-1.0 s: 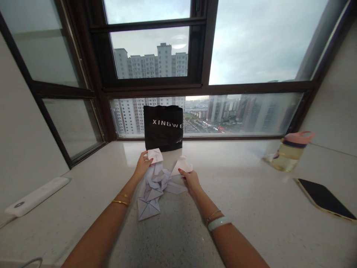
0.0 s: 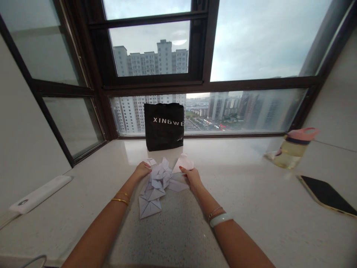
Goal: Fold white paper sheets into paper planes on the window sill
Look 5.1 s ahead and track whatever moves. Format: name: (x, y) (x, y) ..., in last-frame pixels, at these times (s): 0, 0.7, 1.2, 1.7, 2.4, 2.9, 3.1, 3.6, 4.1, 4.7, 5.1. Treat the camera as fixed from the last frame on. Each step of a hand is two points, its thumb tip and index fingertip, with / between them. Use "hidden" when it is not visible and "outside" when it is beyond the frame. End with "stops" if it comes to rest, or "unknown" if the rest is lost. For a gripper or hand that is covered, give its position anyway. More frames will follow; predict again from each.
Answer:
white heart-like folded paper: (184, 164) (184, 164) (185, 164) (185, 164) (184, 162) (175, 166) (174, 168) (174, 168) (174, 170) (200, 162) (203, 161)
long white folded paper: hidden (154, 156) (142, 151) (142, 163) stops
white pointed folded paper: hidden (148, 177) (148, 177) (147, 183) (154, 160) (168, 162) (169, 160) (170, 160) (174, 165) (200, 161) (203, 161)
left hand: (152, 171)/(149, 169) (152, 156)/(149, 157) (141, 154)/(138, 149) (151, 177)/(147, 171) (149, 160)/(155, 162) (167, 183)/(169, 172) (166, 179)/(169, 172) (169, 180)/(166, 166) (168, 184)/(172, 175) (150, 178)/(158, 169) (149, 177)/(156, 170)
right hand: (180, 168)/(182, 168) (180, 168)/(182, 167) (181, 167)/(182, 167) (181, 168)/(182, 167) (181, 165)/(181, 164) (171, 169)/(174, 167) (171, 171)/(173, 169) (170, 172)/(172, 172) (175, 171)/(175, 169) (206, 163)/(210, 162) (183, 174)/(187, 172)

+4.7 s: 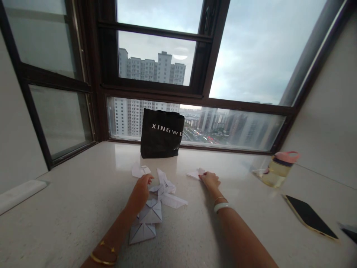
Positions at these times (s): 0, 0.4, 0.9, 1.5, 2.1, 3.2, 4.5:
long white folded paper: (173, 201) (173, 201) (166, 189) (177, 178) (177, 174) (177, 171) (169, 181)
left hand: (145, 189)/(154, 179) (143, 188)/(152, 179) (149, 178)/(153, 177) (159, 175)/(154, 175) (167, 180)/(159, 179) (167, 176)/(165, 177) (161, 187)/(163, 183)
right hand: (201, 175)/(205, 174) (179, 186)/(183, 184) (172, 189)/(171, 184) (183, 182)/(180, 178) (181, 181)/(180, 173) (185, 177)/(185, 174) (176, 181)/(179, 168)

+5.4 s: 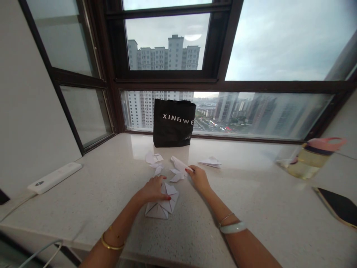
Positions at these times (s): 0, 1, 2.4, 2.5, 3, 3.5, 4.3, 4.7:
long white folded paper: (150, 159) (146, 152) (172, 164) (172, 164) (171, 167) (176, 172) (209, 172) (207, 170)
long white folded paper: (180, 165) (183, 165) (176, 162) (177, 162) (175, 165) (177, 171) (209, 170) (206, 169)
left hand: (169, 199)/(166, 180) (150, 157)/(145, 159) (177, 171)/(176, 177) (177, 171)/(175, 174) (168, 167)/(162, 154) (176, 176)/(169, 178) (170, 168)/(168, 172) (166, 167)/(164, 173)
right hand: (187, 169)/(186, 171) (184, 172)/(182, 175) (181, 169)/(179, 174) (181, 170)/(179, 174) (182, 171)/(179, 171) (181, 177)/(176, 174) (215, 172)/(219, 171) (217, 172)/(227, 161)

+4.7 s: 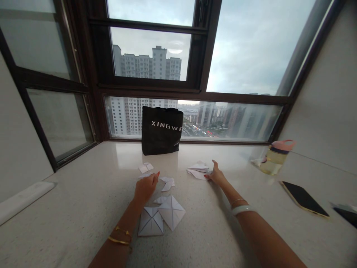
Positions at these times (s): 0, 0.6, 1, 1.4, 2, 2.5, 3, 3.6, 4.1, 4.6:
long white folded paper: (197, 174) (205, 175) stops
white square folded paper: (151, 222) (151, 222) (151, 222) (151, 222) (151, 222) (151, 222) (151, 222) (153, 202) (168, 180) (170, 189)
white square folded paper: (171, 212) (171, 212) (171, 212) (171, 212) (174, 183) (174, 181) (178, 179) (180, 178) (187, 169) (175, 187)
left hand: (157, 176)/(155, 182) (155, 176)/(153, 185) (156, 177)/(155, 187) (156, 177)/(155, 187) (155, 173)/(155, 186) (170, 186)/(168, 177) (167, 185)/(164, 178) (156, 205)/(153, 200) (160, 178)/(164, 177) (167, 180)/(165, 177)
right hand: (206, 176)/(213, 164) (169, 183)/(173, 178) (170, 184)/(169, 180) (187, 169)/(182, 167) (172, 188)/(175, 185) (179, 177)/(173, 174) (179, 178)/(178, 176) (178, 176)/(177, 171) (184, 170)/(183, 167) (173, 184)/(172, 177)

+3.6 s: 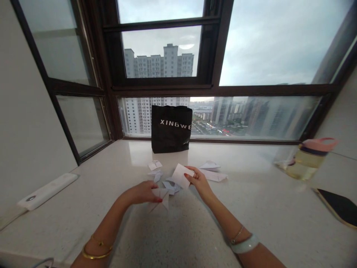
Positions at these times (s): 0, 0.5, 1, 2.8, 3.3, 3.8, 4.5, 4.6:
white square folded paper: (155, 165) (155, 165) (155, 165) (158, 164) (174, 169) (178, 178) stops
white square folded paper: (160, 199) (174, 178) (177, 188) hidden (184, 180) (179, 184) (177, 182) (177, 182)
white square folded paper: (182, 176) (190, 169) (178, 186) hidden (184, 179) (180, 184) (177, 181) (177, 182)
left hand: (162, 201)/(160, 196) (167, 176)/(171, 175) (173, 178)/(173, 175) (159, 168)/(159, 168) (170, 166)/(173, 167) (175, 175)/(172, 175) (169, 172)/(166, 167) (168, 171)/(169, 170)
right hand: (185, 175)/(185, 170) (192, 169)/(191, 166) (180, 183)/(180, 176) unknown

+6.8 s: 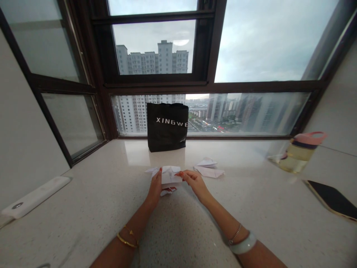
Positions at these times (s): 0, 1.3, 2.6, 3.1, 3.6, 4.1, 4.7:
white square folded paper: (171, 174) (178, 162) (174, 181) (193, 186) (213, 184) (216, 186) (216, 186)
white square folded paper: (171, 182) (169, 178) (174, 183) (193, 188) (213, 186) (216, 188) (216, 188)
white square folded paper: (171, 180) (169, 177) (174, 182) (193, 187) (213, 185) (216, 187) (216, 187)
small white folded paper: hidden hidden hidden hidden (170, 179) (170, 179) (177, 175)
right hand: (181, 173)/(176, 177) (185, 171)/(183, 165) (178, 175)/(180, 177) (195, 179)/(203, 187) (218, 182)/(222, 182) (187, 178)/(189, 174) (177, 181)/(179, 178)

